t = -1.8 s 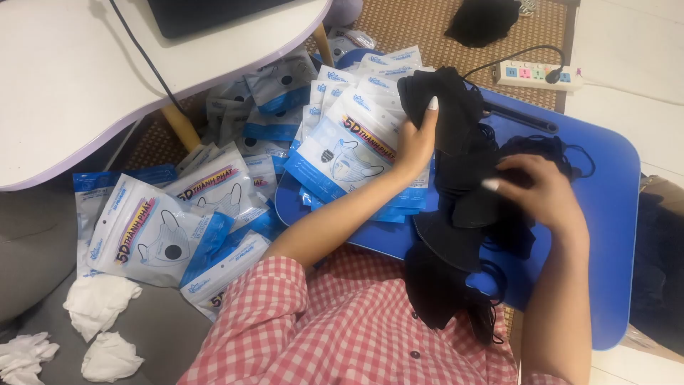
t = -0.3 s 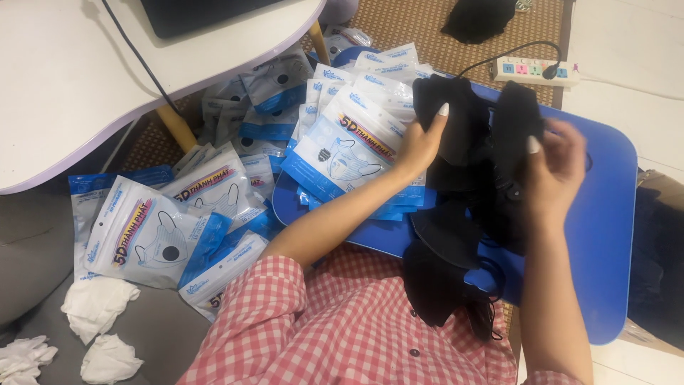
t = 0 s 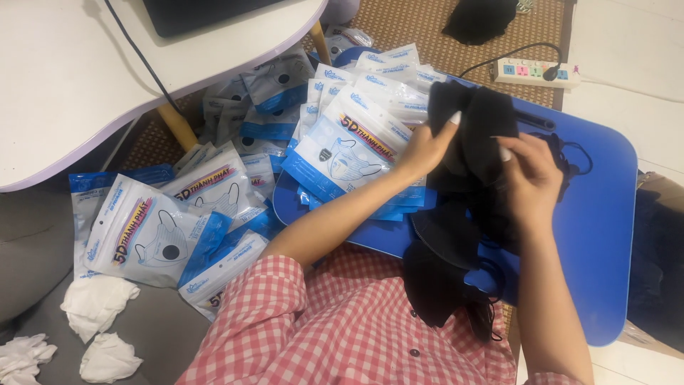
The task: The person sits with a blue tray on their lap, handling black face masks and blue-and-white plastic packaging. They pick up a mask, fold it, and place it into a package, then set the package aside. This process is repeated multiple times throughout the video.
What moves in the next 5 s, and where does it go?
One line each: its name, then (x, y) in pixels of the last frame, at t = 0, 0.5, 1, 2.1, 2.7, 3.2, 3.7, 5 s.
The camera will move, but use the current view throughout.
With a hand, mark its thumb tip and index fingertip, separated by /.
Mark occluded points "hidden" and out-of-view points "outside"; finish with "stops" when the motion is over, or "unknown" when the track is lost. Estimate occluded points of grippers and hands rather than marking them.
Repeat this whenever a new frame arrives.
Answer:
stack of black face masks: (455, 130) (464, 128) (470, 126) (451, 109) stops
left hand: (459, 116)/(436, 150) (462, 120)/(455, 124) (464, 117)/(464, 121) (444, 101)/(438, 105) (444, 103)/(441, 107) (442, 107)/(439, 111) stops
right hand: (503, 150)/(501, 142) (498, 150)/(528, 127) (487, 156)/(511, 129) (458, 195)/(466, 154) (470, 168)/(472, 151) (471, 177)/(489, 149) (475, 173)/(487, 148) (449, 191)/(469, 154)

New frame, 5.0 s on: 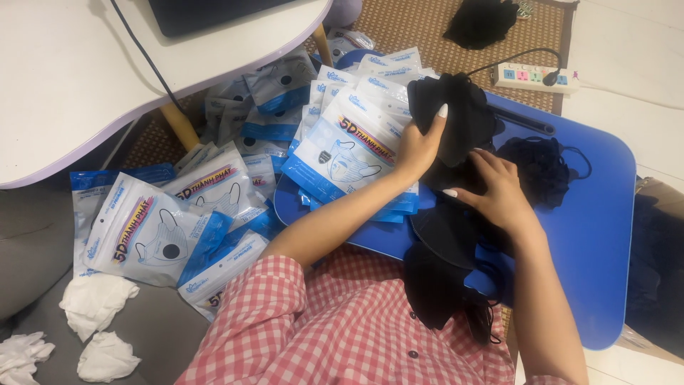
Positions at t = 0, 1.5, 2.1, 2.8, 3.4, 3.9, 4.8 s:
stack of black face masks: (452, 115) (450, 116) (456, 120) (473, 135) (449, 111) (469, 128) (473, 152)
black face mask: hidden (563, 134) (504, 134) (497, 125) (586, 117) (482, 125) hidden
left hand: (444, 108)/(439, 117) (443, 110)/(441, 139) (450, 117)/(449, 142) (468, 132)/(468, 130) (442, 111)/(441, 115) (454, 126)/(458, 140) (453, 115)/(471, 86)
right hand: (450, 194)/(470, 157) (594, 149)/(579, 153) (527, 159)/(521, 148) (513, 155)/(505, 141) (590, 152)/(597, 133) (461, 165)/(464, 147) (459, 169)/(459, 189)

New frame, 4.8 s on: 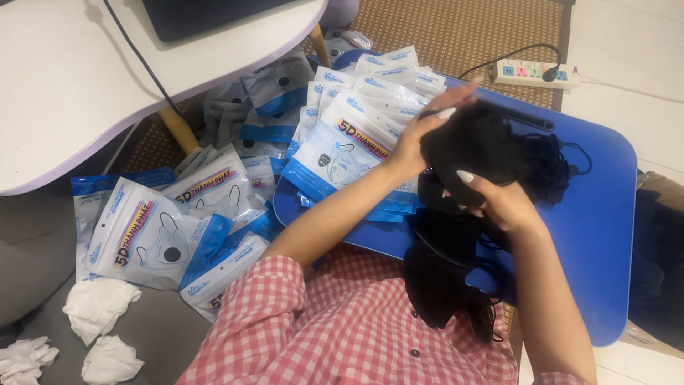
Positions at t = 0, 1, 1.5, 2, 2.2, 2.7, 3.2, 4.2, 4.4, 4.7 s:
stack of black face masks: (470, 150) (483, 144) (481, 149) (487, 144) (489, 143) (446, 101) (447, 103) (466, 135) (474, 137) (474, 134)
black face mask: hidden hidden hidden hidden hidden (446, 189) (458, 183) (499, 137) (489, 136) (493, 135)
left hand: (449, 112)/(467, 83) (458, 112)/(464, 104) (455, 116)/(472, 99) (469, 124)/(469, 98) (472, 119)/(475, 113) (423, 91)/(421, 95) (423, 90)/(420, 96) (474, 114)/(458, 117) (472, 113)/(460, 118) (468, 112)/(459, 118)
right hand: (457, 167)/(457, 187) (470, 167)/(464, 171) (470, 170)/(458, 171) (471, 158)/(470, 162) (452, 151)/(473, 157) (450, 189)/(453, 161) (467, 174)/(468, 170) (529, 138)/(539, 129) (474, 151)/(504, 124) (469, 156)/(517, 116)

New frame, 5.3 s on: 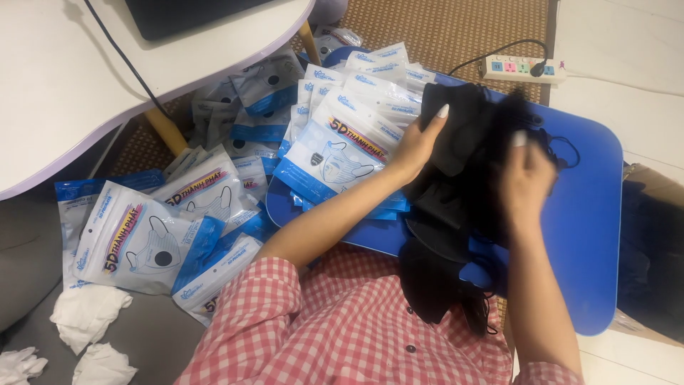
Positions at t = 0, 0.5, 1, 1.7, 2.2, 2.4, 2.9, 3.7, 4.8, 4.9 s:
stack of black face masks: (454, 124) (462, 128) (457, 108) (472, 159) (477, 153) (490, 143) (469, 148) (506, 129) (511, 146) (510, 146)
blue-and-white plastic mask package: (338, 149) (338, 149) (338, 149) (338, 149) (338, 149) (338, 149) (338, 149) (364, 154) (496, 110) (498, 107)
black face mask: (507, 126) (475, 122) hidden hidden hidden hidden hidden hidden hidden hidden
left hand: (447, 103)/(440, 109) (449, 117)/(445, 120) (430, 95)/(420, 104) (460, 116)/(465, 126) (455, 114)/(465, 91) (471, 129)/(470, 115) (467, 125)/(462, 123) (360, 136)/(373, 124) (476, 157)/(495, 133) (466, 150)/(489, 129)
right hand: (520, 140)/(509, 151) (449, 154)/(457, 127) (482, 143)/(487, 147) (449, 179)/(439, 172) (465, 152)/(455, 158) (474, 135)/(491, 141) (460, 169)/(480, 117) (492, 145)/(496, 140) (493, 131)/(495, 134) (482, 141)/(496, 141)

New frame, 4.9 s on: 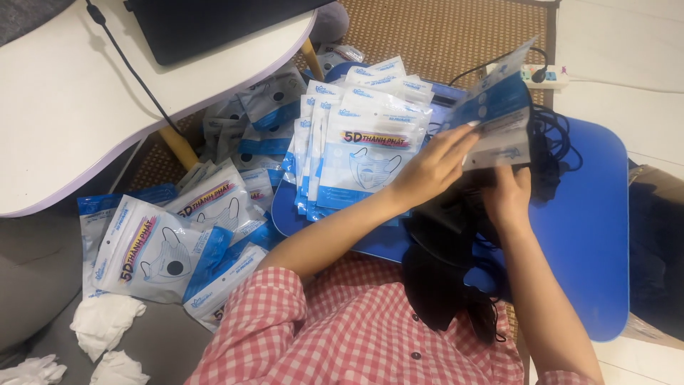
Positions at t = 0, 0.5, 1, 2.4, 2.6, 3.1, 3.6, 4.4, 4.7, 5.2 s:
stack of black face masks: (504, 150) (497, 138) (461, 167) hidden hidden hidden hidden hidden hidden hidden
blue-and-white plastic mask package: (487, 112) (459, 103) (455, 98) (506, 110) (500, 111) (468, 131) (467, 138) (475, 125) (426, 106) (200, 215)
left hand: (461, 155)/(480, 134) (452, 148)/(465, 124) (441, 140)/(443, 113) (450, 138)/(494, 129) (443, 153)/(493, 141) (449, 145)/(475, 133) (427, 113)/(431, 118) (466, 121)/(453, 119) (406, 112)/(387, 110) (136, 152)/(96, 151)
right hand: (477, 146)/(491, 146) (469, 162)/(484, 140) (455, 180)/(457, 173) (497, 160)/(488, 153) (503, 154)/(490, 148) (514, 164)/(518, 138) (465, 158)/(474, 160) (510, 149)/(494, 152) (523, 142)/(498, 131) (520, 140)/(501, 132)

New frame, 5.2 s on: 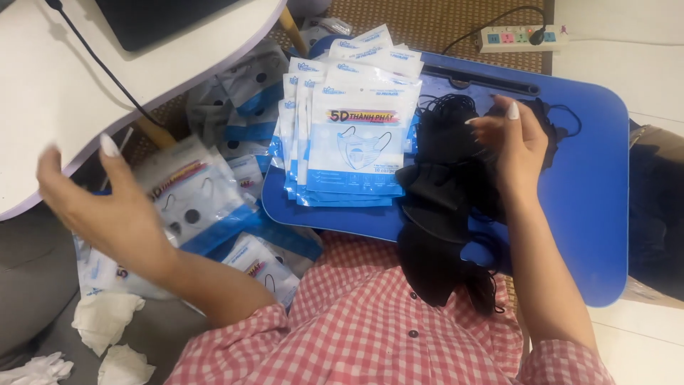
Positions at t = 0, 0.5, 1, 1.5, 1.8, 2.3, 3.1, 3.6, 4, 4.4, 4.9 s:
black face mask: hidden hidden hidden hidden (452, 136) (460, 130) (474, 106) (418, 97) (413, 91) (413, 92) (421, 92)
black face mask: hidden hidden hidden hidden hidden hidden hidden hidden (446, 150) (451, 154) (531, 98)
left hand: (100, 145)/(54, 147) (346, 206)/(363, 165) (392, 200)/(407, 132) (504, 116)/(544, 74) (448, 104)/(463, 87) (440, 108)/(453, 97) (438, 108)/(442, 115) (421, 91)/(420, 89) (416, 86)/(411, 86) (415, 86)/(410, 88) (424, 92)/(419, 122)
right hand: (513, 105)/(493, 99) (505, 114)/(491, 99) (494, 119)/(480, 105) (452, 147)/(456, 125) (434, 159)/(447, 126) (459, 148)/(470, 122) (513, 113)/(518, 111) (452, 144)/(462, 115) (435, 170)/(441, 134) (453, 153)/(445, 134) (547, 112)/(550, 95)

